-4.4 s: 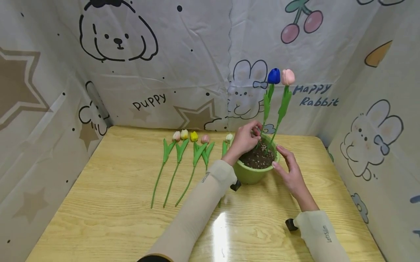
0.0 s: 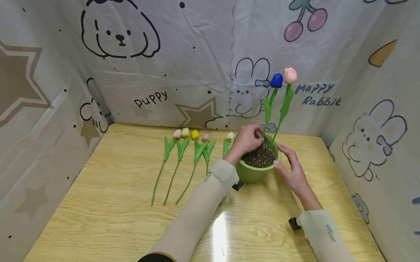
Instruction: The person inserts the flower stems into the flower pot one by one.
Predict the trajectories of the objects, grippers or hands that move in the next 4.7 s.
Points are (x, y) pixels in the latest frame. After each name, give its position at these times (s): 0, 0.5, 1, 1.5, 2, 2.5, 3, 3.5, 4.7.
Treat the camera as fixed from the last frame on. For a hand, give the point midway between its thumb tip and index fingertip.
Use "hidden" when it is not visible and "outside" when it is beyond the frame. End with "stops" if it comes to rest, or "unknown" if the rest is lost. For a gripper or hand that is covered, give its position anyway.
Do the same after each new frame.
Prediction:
left hand: (261, 137) (261, 131) (254, 127) (228, 130) (184, 145) (159, 160) (160, 164) (165, 166) (167, 168)

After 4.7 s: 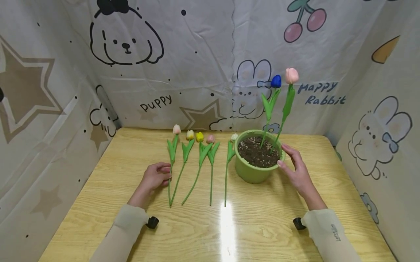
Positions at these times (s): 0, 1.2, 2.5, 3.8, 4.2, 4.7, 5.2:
white and pink artificial tulip: (173, 159) (180, 140) (202, 120) (238, 98) (246, 97) (255, 98) (257, 100)
left hand: (172, 169) (180, 153) (202, 135) (238, 114) (244, 113) (251, 113) (252, 114)

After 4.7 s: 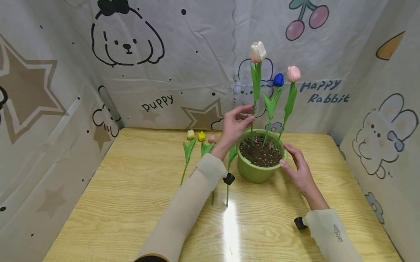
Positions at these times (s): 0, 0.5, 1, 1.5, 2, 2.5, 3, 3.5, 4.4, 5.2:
white and pink artificial tulip: (256, 97) (258, 99) (261, 102) (260, 102) (259, 106) (262, 110) (263, 113) stops
left hand: (252, 112) (254, 113) (255, 116) (255, 116) (254, 121) (256, 125) (256, 127) (256, 129) stops

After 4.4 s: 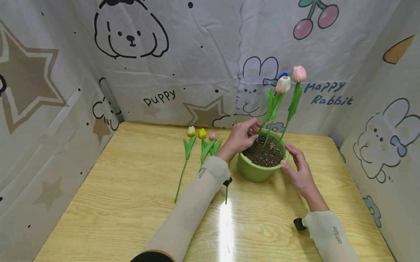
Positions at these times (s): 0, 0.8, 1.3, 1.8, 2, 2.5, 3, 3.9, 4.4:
white and pink artificial tulip: (268, 116) (266, 115) (264, 114) (257, 114) (255, 113) stops
left hand: (258, 131) (259, 130) (258, 128) (255, 127) (252, 127) (233, 124) (205, 130) (180, 156) (183, 161)

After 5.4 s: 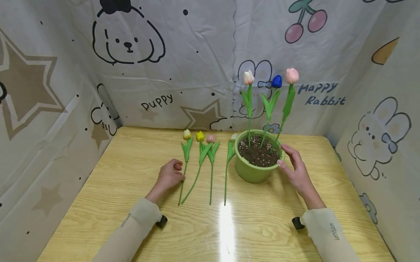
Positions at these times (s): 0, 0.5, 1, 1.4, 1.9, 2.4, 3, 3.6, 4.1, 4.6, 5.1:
cream yellow artificial tulip: (186, 159) (187, 159) (188, 155) (188, 153) (190, 148) (193, 141) (201, 129) (211, 122) (221, 110) (235, 102) (242, 97)
left hand: (184, 169) (186, 168) (186, 167) (187, 166) (189, 163) (193, 158) (201, 148) (212, 141) (223, 130) (235, 124) (242, 118)

